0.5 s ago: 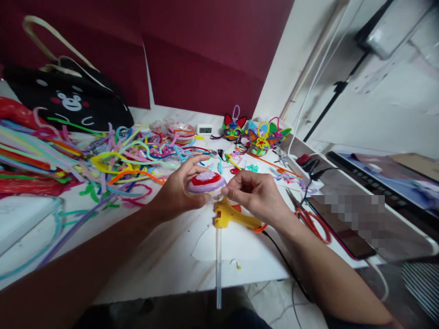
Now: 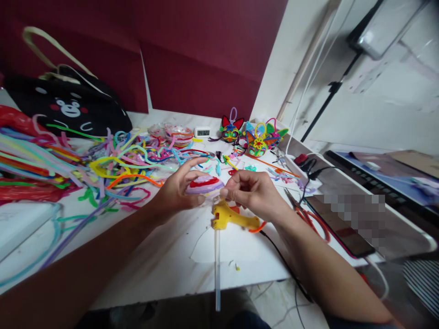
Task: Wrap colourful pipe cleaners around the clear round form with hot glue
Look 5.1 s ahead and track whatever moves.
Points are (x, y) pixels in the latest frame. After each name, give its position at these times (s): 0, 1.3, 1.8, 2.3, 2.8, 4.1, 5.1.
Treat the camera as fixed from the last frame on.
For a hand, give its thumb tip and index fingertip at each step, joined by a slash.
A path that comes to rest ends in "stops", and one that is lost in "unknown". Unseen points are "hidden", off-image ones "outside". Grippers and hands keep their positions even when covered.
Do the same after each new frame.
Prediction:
clear round form wrapped with pipe cleaners: (206, 187) (207, 190) (207, 187) (208, 187) (207, 187) (182, 165) (182, 166)
yellow hot glue gun: (228, 218) (228, 218) (228, 218) (228, 218) (228, 218) (227, 215) (270, 144)
left hand: (209, 200)/(206, 160) (206, 202)/(209, 161) (205, 196)/(206, 162) (205, 193)/(208, 166) (208, 190)/(207, 168) (176, 157)/(173, 153) (175, 159)/(176, 155)
right hand: (215, 196)/(228, 194) (224, 200)/(230, 188) (223, 190)/(223, 186) (224, 188)/(224, 184) (221, 188)/(225, 182) (254, 232)/(242, 221) (268, 173)/(270, 176)

